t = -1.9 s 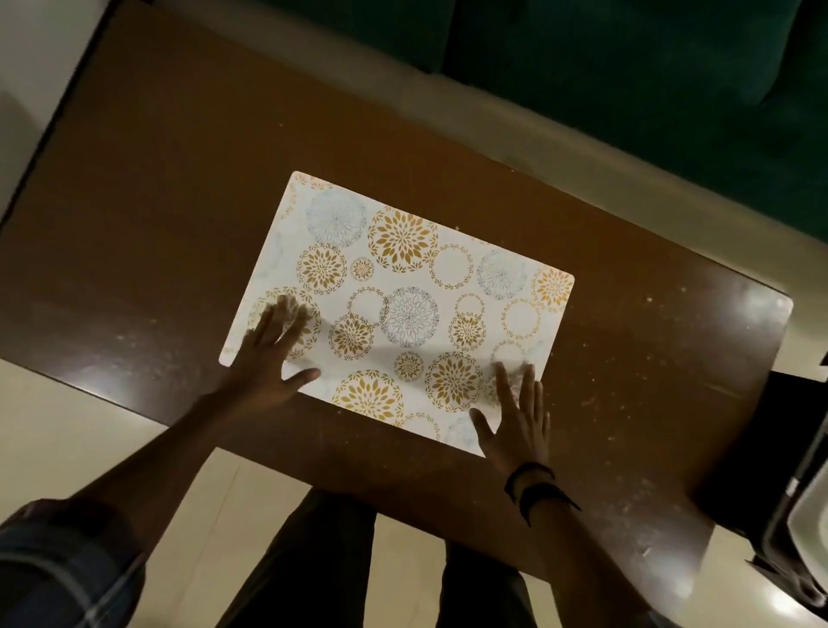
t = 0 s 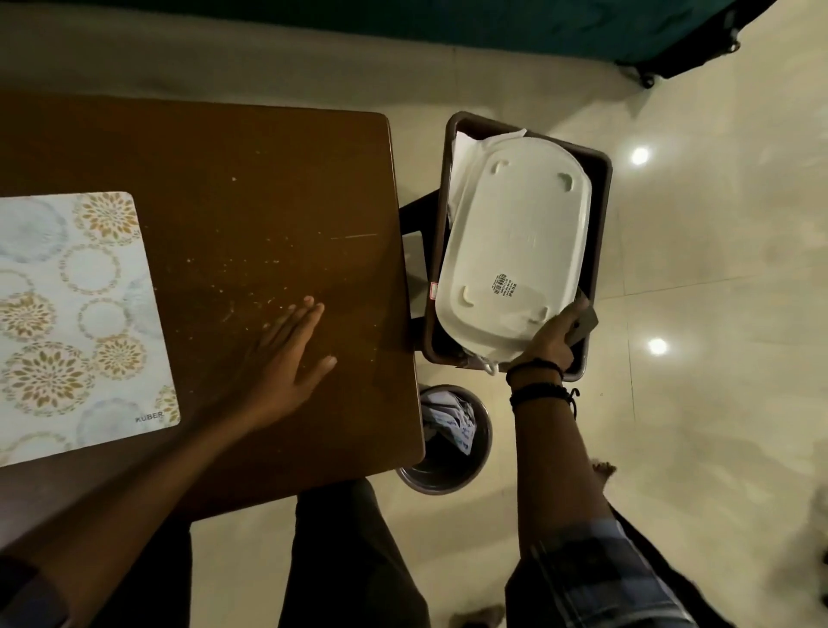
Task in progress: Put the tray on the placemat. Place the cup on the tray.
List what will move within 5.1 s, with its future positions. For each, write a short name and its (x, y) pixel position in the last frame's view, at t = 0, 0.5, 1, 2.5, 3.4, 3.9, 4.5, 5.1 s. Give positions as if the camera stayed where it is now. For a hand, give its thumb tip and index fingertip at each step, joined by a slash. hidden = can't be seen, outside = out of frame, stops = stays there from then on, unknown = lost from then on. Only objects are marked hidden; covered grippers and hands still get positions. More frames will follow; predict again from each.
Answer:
leaf-patterned serving tray: hidden hidden (177, 318) outside outside outside stops
small white cup: hidden hidden (457, 362) (457, 362) (457, 362) (457, 362) (491, 351) (502, 344)
left hand: (332, 355)/(315, 299) (167, 310)/(169, 285) outside/(14, 255) outside outside outside (331, 355)/(327, 309) (461, 319)/(484, 281)

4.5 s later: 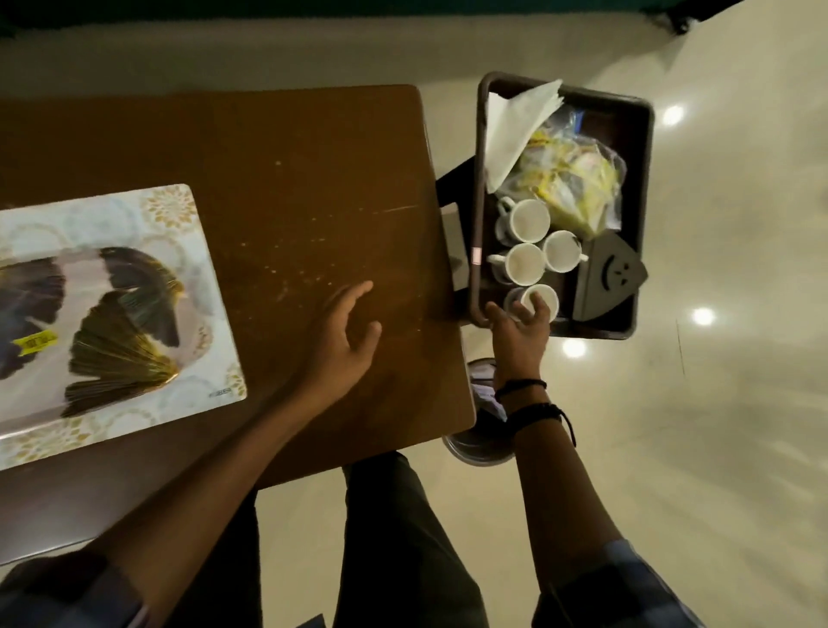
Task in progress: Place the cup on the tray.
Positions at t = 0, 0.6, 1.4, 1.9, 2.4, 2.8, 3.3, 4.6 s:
small white cup: (537, 304) (543, 301) (516, 301) (328, 318) (80, 365) (16, 381) (36, 383) (59, 384)
small white cup: (523, 264) (529, 263) (461, 274) (238, 321) outside outside outside outside
left hand: (379, 319)/(371, 276) (501, 280)/(521, 240) (468, 303)/(455, 253) (262, 350)/(211, 292) (23, 406)/outside outside (5, 424)/outside (416, 295)/(418, 226)
right hand: (486, 310)/(525, 296) (512, 306)/(540, 294) (482, 308)/(522, 287) (291, 337)/(336, 294) (54, 393)/(107, 321) (1, 413)/(37, 347) (22, 414)/(48, 353) (480, 282)/(537, 255)

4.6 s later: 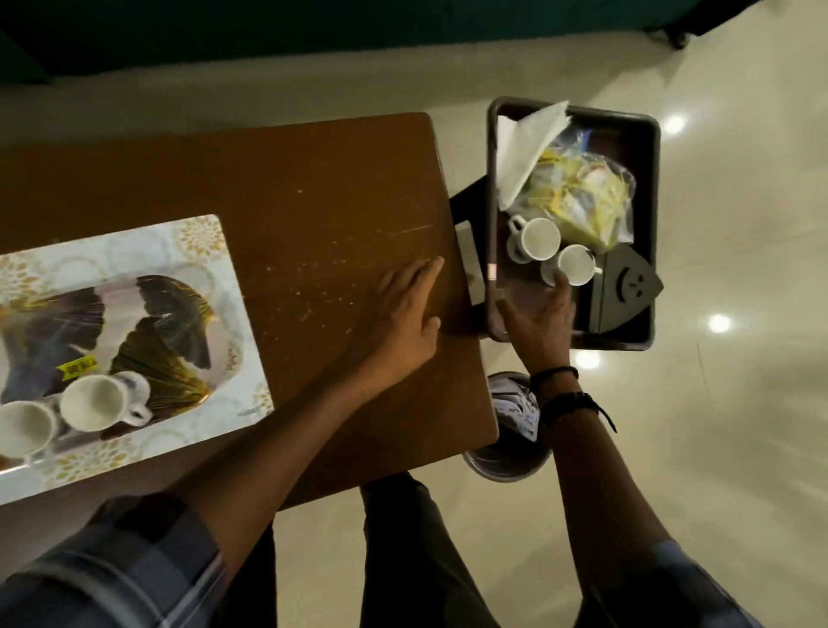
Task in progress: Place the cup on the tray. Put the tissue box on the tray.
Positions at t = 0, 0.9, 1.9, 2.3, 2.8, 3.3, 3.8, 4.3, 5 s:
small white cup: (574, 265) (566, 275) (211, 316) (96, 328) (80, 350) (71, 355) (67, 356) stops
small white cup: (538, 240) (533, 247) (122, 346) outside outside outside outside stops
left hand: (440, 312)/(440, 246) (522, 262)/(548, 212) (137, 373)/(80, 318) (10, 368)/outside (11, 374)/outside (18, 386)/outside (110, 344)/(47, 301) (412, 317)/(376, 275) (486, 317)/(461, 284)
right hand: (499, 298)/(554, 269) (550, 276)/(585, 258) (158, 351)/(191, 291) (42, 367)/(76, 302) (34, 381)/(64, 322) (34, 396)/(65, 312) (199, 345)/(243, 283) (507, 315)/(560, 302) (642, 303)/(627, 307)

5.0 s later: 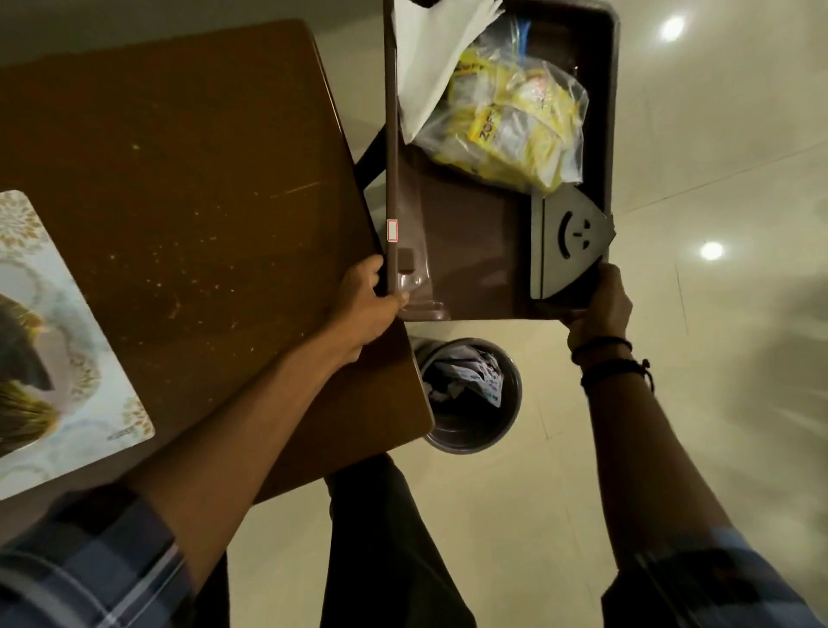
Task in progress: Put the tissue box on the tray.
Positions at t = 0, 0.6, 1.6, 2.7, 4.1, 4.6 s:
brown plastic bin: (499, 155) (253, 176) (183, 235) (228, 233) stops
smiley-face tissue holder: (569, 238) (372, 262) (315, 279) outside outside outside
white paper tissues: (435, 49) (89, 47) (12, 135) stops
left hand: (404, 297)/(376, 256) (175, 387)/(160, 347) (43, 370)/(23, 339) outside outside outside
right hand: (598, 263)/(580, 269) (430, 274)/(415, 295) (273, 287)/(329, 254) outside outside outside

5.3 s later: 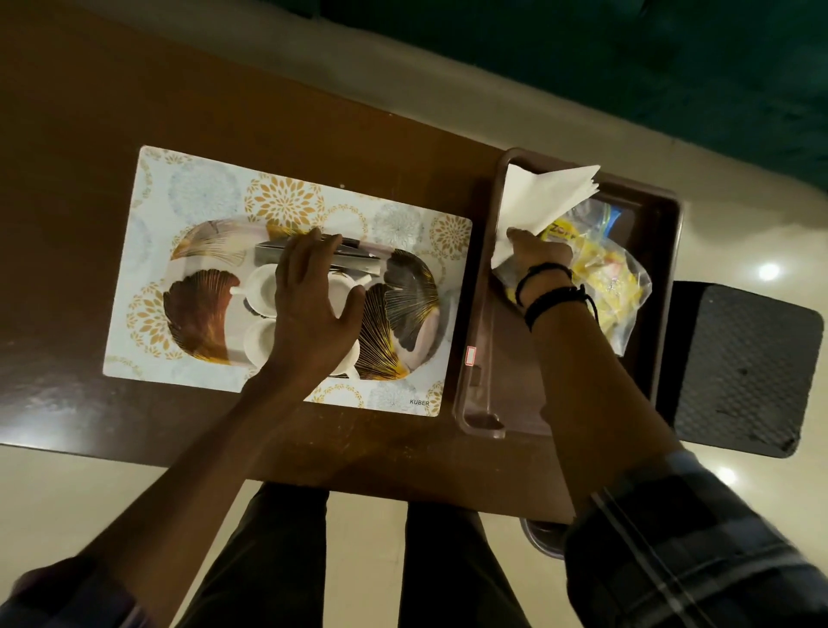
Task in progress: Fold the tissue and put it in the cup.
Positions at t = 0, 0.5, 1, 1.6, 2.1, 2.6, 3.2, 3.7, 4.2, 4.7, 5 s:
white paper tissues: (537, 201) (508, 282) (257, 612) outside outside (532, 529) hidden hidden (796, 579) (781, 476) hidden
left hand: (359, 291)/(335, 243) (358, 402)/(372, 383) unknown
right hand: (507, 231)/(514, 239) (515, 332)/(494, 309) outside/(430, 579) unknown

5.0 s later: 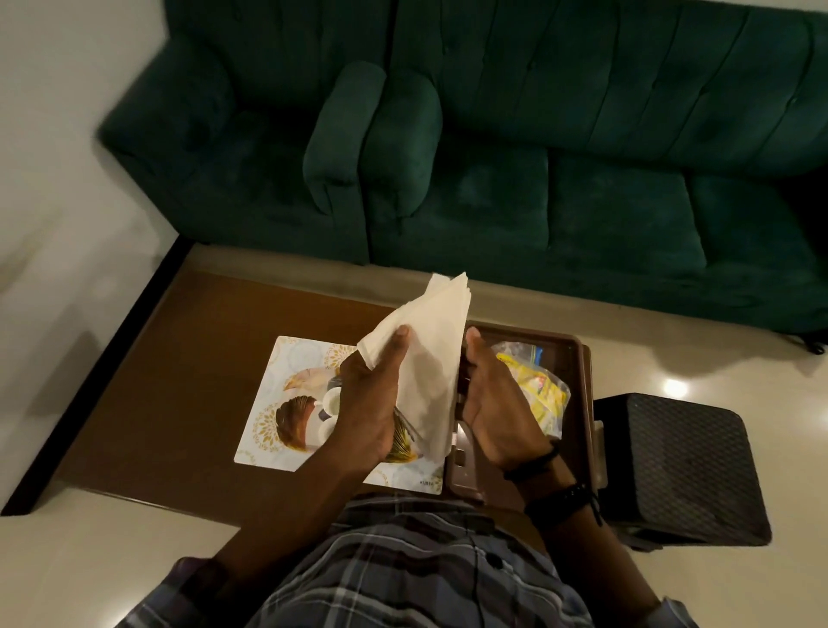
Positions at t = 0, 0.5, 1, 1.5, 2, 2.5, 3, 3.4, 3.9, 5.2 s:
white paper tissues: (427, 356) (414, 390) (404, 372) (393, 376) (400, 365) (406, 372) (407, 369) (405, 371) (394, 389) (368, 348)
left hand: (403, 327)/(398, 332) (427, 329)/(407, 331) (374, 300)/(404, 310) (370, 292)/(384, 310) (378, 317)/(403, 313) (386, 327)/(419, 323) (389, 328)/(418, 324) (399, 340)/(416, 323) (383, 357)/(392, 357) (339, 353)/(333, 346)
right hand: (451, 341)/(431, 338) (428, 382)/(423, 362) (442, 387)/(430, 365) (434, 386)/(419, 375) (440, 361)/(434, 341) (438, 346)/(443, 351) (438, 355)/(441, 357) (434, 362)/(440, 357) (421, 374)/(421, 355) (394, 378)/(399, 368)

